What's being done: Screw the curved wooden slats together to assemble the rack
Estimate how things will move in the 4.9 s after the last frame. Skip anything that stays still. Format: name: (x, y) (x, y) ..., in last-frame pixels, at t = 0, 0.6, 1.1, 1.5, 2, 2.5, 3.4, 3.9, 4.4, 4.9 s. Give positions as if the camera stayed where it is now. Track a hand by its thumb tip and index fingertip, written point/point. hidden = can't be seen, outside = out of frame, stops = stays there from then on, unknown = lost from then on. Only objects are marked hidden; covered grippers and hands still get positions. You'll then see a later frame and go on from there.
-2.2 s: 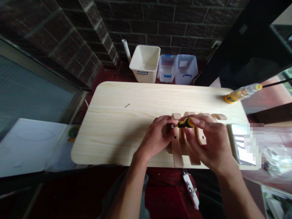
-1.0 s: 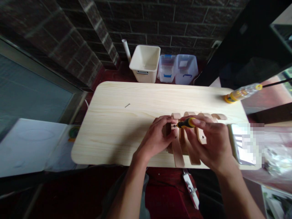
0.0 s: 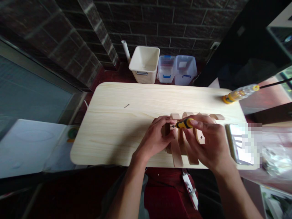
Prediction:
right hand: (185, 133)/(185, 122) (186, 134)/(186, 123) (186, 134)/(188, 123) (187, 135)/(189, 123) (188, 135)/(190, 124) (188, 134)/(191, 124) (187, 135)/(190, 124) (187, 135)/(191, 125) stops

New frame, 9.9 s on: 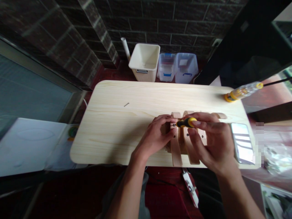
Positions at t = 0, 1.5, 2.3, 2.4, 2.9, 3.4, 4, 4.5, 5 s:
right hand: (190, 134)/(194, 126) (190, 134)/(190, 126) (190, 134)/(190, 125) (189, 134)/(189, 125) (189, 131)/(187, 121) (188, 132)/(187, 123) (188, 132)/(188, 123) (189, 132)/(188, 120) (188, 133)/(188, 119)

